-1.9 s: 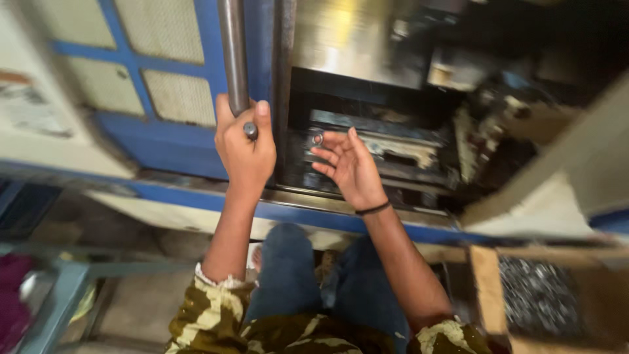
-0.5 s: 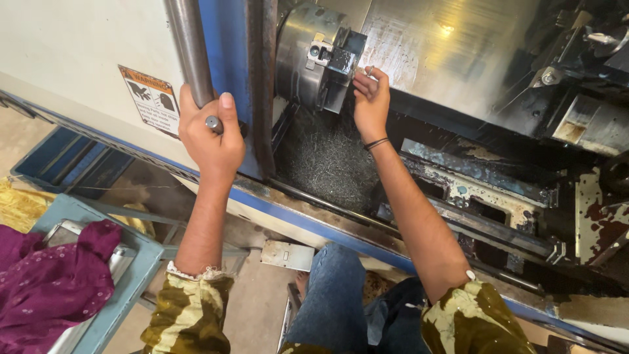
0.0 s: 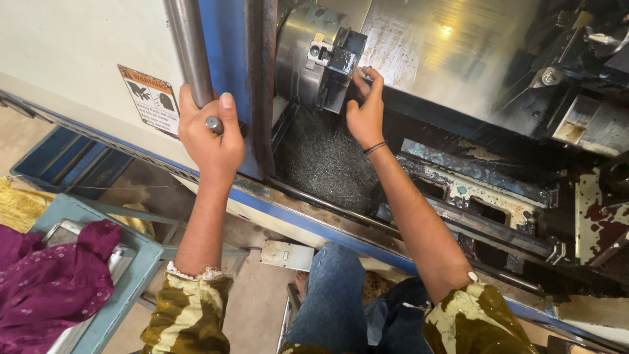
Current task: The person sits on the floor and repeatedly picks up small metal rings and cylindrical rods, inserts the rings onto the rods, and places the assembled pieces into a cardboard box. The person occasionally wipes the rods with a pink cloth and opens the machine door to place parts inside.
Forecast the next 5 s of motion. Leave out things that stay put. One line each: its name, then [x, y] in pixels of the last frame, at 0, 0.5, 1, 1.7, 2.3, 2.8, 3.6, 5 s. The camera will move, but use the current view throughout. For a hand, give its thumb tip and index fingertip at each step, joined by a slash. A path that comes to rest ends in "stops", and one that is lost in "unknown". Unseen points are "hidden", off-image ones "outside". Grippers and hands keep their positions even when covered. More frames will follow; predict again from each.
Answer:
blue sliding machine door: [224, 79] [226, 75] [237, 74] [328, 69] [497, 116] [514, 113] [500, 230] [500, 230]
cylindrical metal rod: [213, 125] [213, 126] [257, 144] [462, 230] outside outside outside hidden
small metal ring: [367, 78] [371, 80] [384, 87] [613, 245] outside hidden outside hidden
left hand: [229, 94]/[230, 116] [228, 95]/[232, 115] [273, 115]/[273, 126] [507, 222]/[481, 226] outside outside outside outside
right hand: [356, 104]/[367, 73] [357, 104]/[372, 75] [367, 84]/[375, 71] [604, 258]/[625, 240] outside outside outside outside

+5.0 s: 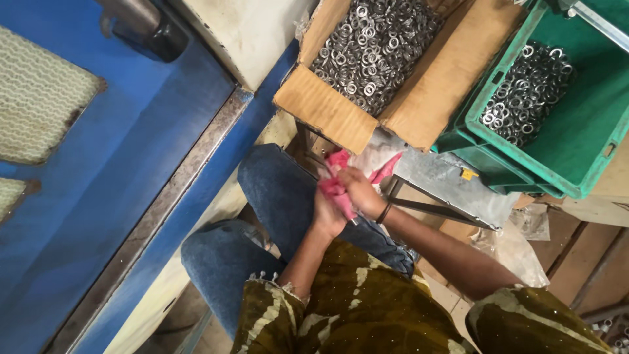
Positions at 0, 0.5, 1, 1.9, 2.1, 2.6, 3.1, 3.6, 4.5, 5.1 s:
pink and white cloth: [352, 177] [356, 172] [359, 170] [359, 175] [358, 179] [361, 173] [362, 172] [359, 170] [360, 169] [343, 194]
left hand: [326, 178]/[343, 182] [341, 172]/[352, 173] [338, 173]/[350, 174] [349, 180]/[356, 175] [348, 183]/[357, 178] [337, 175]/[350, 170] [346, 177]/[355, 173] [336, 176]/[346, 172] [343, 173]/[350, 170] [336, 173]/[352, 166]
right hand: [338, 173]/[331, 178] [354, 171]/[344, 184] [348, 168]/[341, 181] [350, 158]/[342, 152] [351, 161]/[344, 163] [345, 164]/[351, 164] [341, 187]/[353, 167] [342, 189]/[346, 175] [346, 179]/[351, 172] [343, 186]/[347, 180]

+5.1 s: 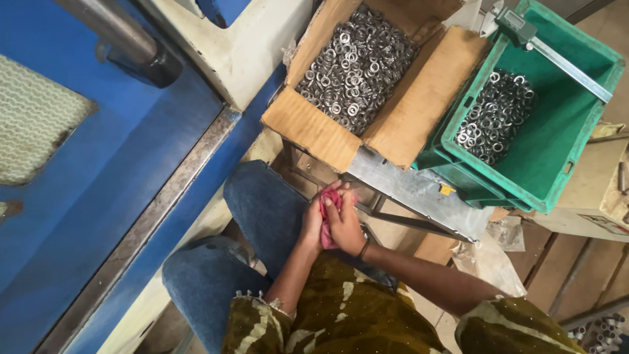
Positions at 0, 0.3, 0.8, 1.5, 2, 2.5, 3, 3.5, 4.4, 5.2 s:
cylindrical metal rod: [313, 200] [312, 199] [310, 198] [330, 219] [333, 209] [288, 225] [218, 263] hidden hidden hidden
small metal ring: hidden hidden hidden hidden hidden [313, 194] [213, 247] [213, 254] [209, 267] hidden
pink and white cloth: [329, 209] [330, 209] [334, 216] [365, 170] [366, 163] [368, 170] stops
left hand: [322, 188]/[338, 182] [319, 187]/[333, 180] [318, 185]/[328, 180] [318, 186]/[328, 180] [314, 188]/[333, 183] [269, 208]/[288, 201] [207, 263]/[222, 255] [212, 258]/[218, 251] [228, 252]/[227, 246] [223, 247]/[233, 240]
right hand: [329, 201]/[333, 195] [330, 194]/[331, 192] [339, 231]/[339, 208] [372, 181]/[375, 165] [372, 171]/[380, 162] [314, 203]/[310, 197] [218, 250]/[215, 246] [219, 256]/[207, 251] [216, 270]/[206, 264] [225, 244]/[220, 250]

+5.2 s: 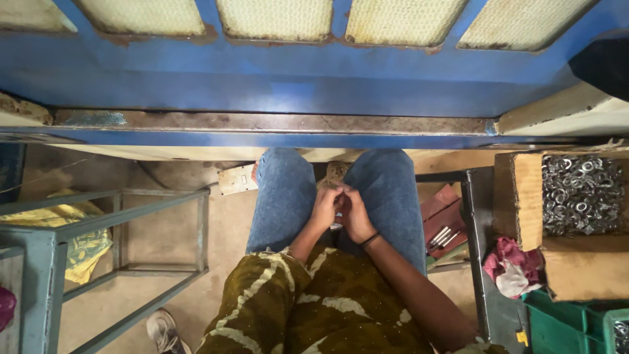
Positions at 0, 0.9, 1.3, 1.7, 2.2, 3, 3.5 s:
left hand: [337, 189]/[345, 192] [331, 186]/[339, 202] [332, 187]/[338, 191] [330, 185]/[337, 191] [329, 184]/[342, 193] [330, 183]/[344, 181] [335, 184]/[345, 175]
right hand: [349, 190]/[333, 188] [346, 192]/[338, 180] [349, 188]/[335, 181] [346, 187]/[332, 186] [346, 191]/[332, 188] [345, 189]/[335, 186] [351, 189]/[342, 200]

